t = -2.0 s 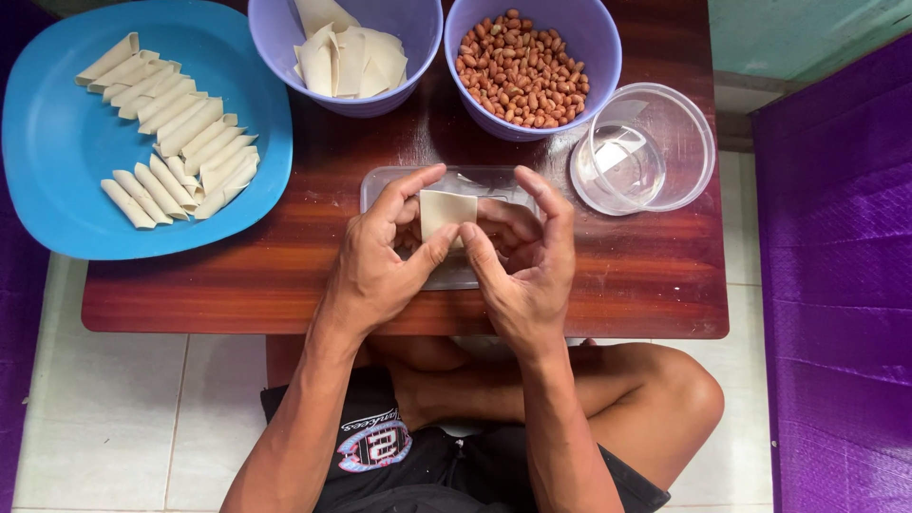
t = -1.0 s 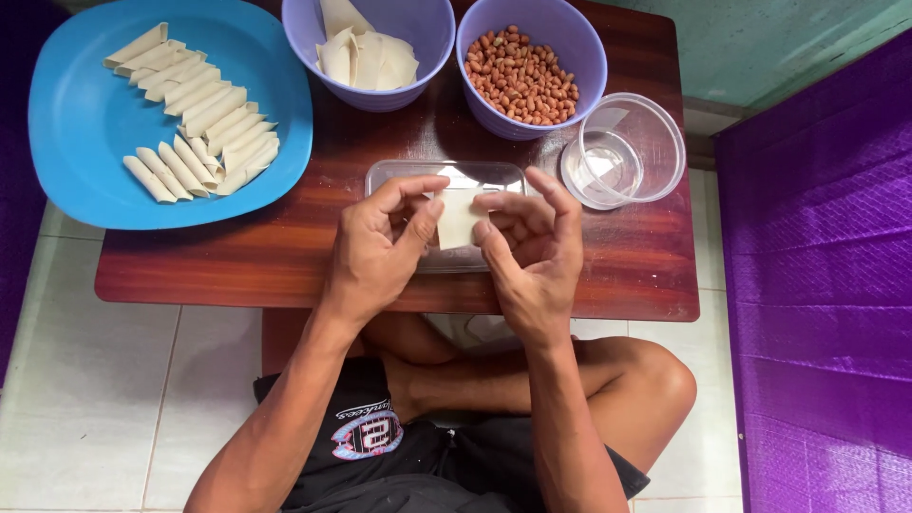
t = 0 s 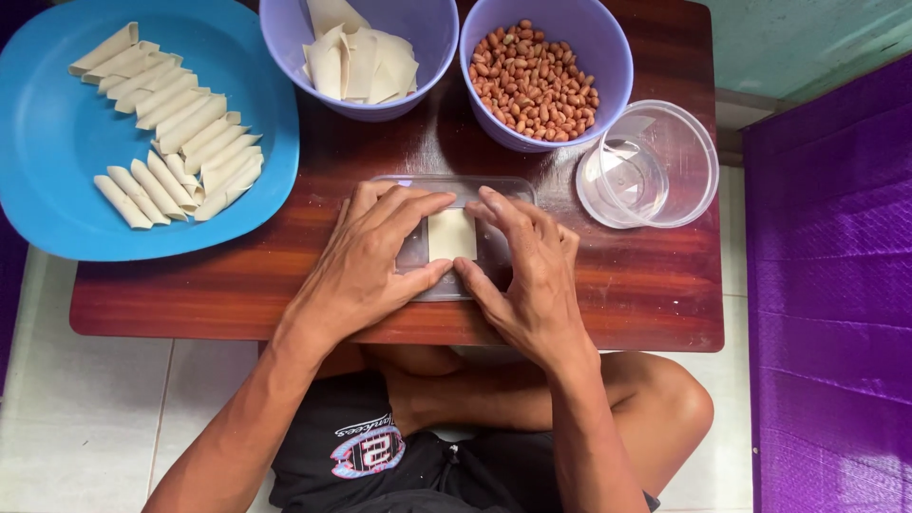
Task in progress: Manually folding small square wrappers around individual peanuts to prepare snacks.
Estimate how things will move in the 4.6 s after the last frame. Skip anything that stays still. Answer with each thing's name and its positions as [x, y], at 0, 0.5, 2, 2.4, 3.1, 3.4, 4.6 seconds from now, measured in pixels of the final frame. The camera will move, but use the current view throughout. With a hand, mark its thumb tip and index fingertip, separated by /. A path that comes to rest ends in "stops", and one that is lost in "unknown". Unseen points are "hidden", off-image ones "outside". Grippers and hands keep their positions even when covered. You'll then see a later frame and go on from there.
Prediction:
left hand: [444, 268]/[453, 200] [444, 267]/[454, 212] [444, 234]/[449, 201] [458, 46]/[493, 17] [466, 43]/[501, 6] [469, 50]/[499, 8] [456, 65]/outside
right hand: [457, 264]/[481, 194] [461, 262]/[486, 189] [551, 235]/[535, 265] [542, 109]/[529, 76] [515, 73]/[506, 34] [509, 90]/[500, 46] [492, 83]/outside

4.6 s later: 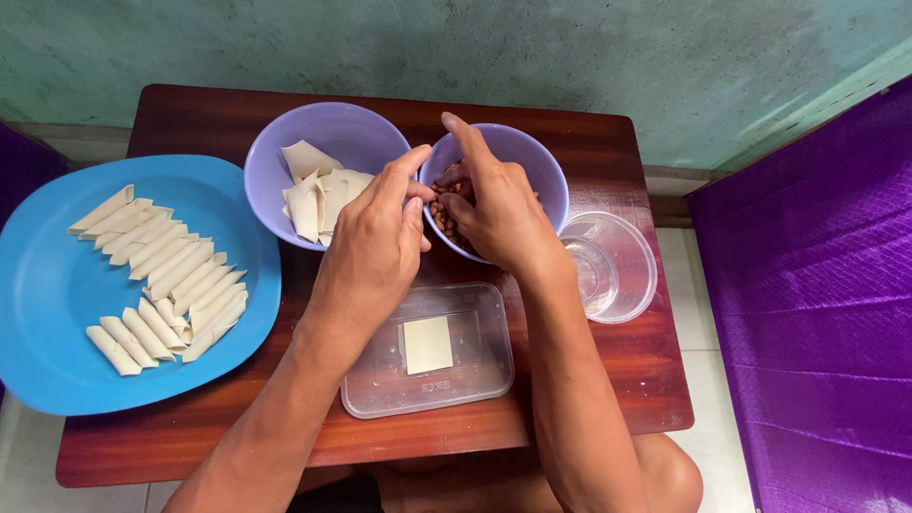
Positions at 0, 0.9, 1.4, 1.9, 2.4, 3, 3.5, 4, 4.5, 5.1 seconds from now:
reddish-brown peanut: hidden hidden [450, 200] [450, 281] hidden hidden hidden [456, 343] [452, 355] [447, 368]
left hand: [413, 203]/[430, 151] [409, 199]/[429, 150] [440, 204]/[451, 196] [446, 284]/[442, 284] [456, 374]/[448, 341] [439, 370]/[437, 370] [440, 377]/[433, 373] [432, 382]/[431, 362] [436, 377]/[432, 346] [436, 371]/[433, 363]
right hand: [449, 201]/[444, 122] [445, 207]/[440, 110] [448, 208]/[462, 102] [458, 280]/[489, 187] [473, 354]/[491, 288] [449, 363]/[453, 309] [464, 354]/[466, 303] [464, 342]/[473, 286] [451, 360]/[452, 307] [455, 368]/[449, 315]

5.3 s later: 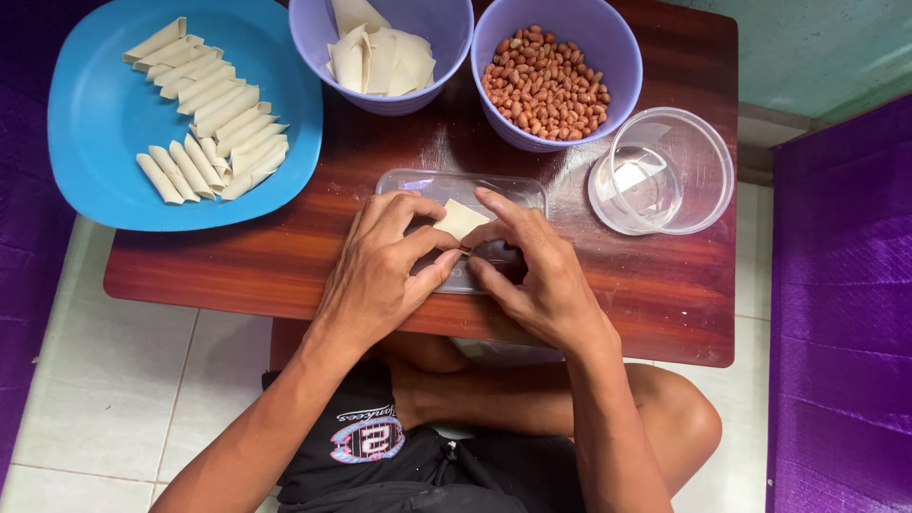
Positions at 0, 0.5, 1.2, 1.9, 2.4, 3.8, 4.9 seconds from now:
reddish-brown peanut: [465, 251] [463, 248] [451, 242] [448, 244] hidden hidden hidden
left hand: [452, 253]/[450, 247] [455, 258]/[452, 253] [446, 247]/[438, 241] [442, 250]/[439, 240] [441, 252]/[444, 245] [445, 244]/[441, 244] [452, 232]/[443, 234]
right hand: [475, 264]/[479, 190] [476, 251]/[473, 189] [464, 245]/[455, 178] [458, 252]/[452, 183] [466, 247]/[462, 172] [484, 232]/[463, 158] [465, 235]/[463, 168]

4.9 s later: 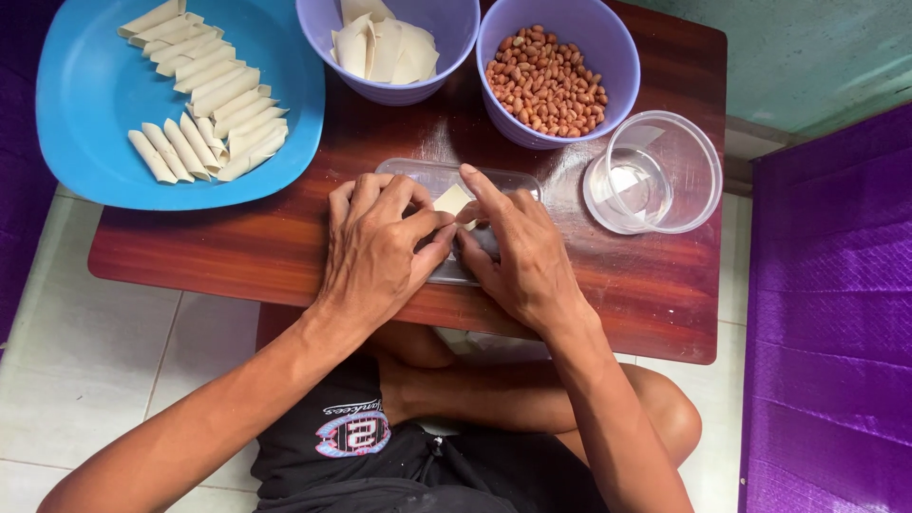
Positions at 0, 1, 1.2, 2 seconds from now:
left hand: [452, 229]/[442, 230] [449, 223]/[443, 218] [449, 221]/[443, 217] [458, 217]/[444, 208]

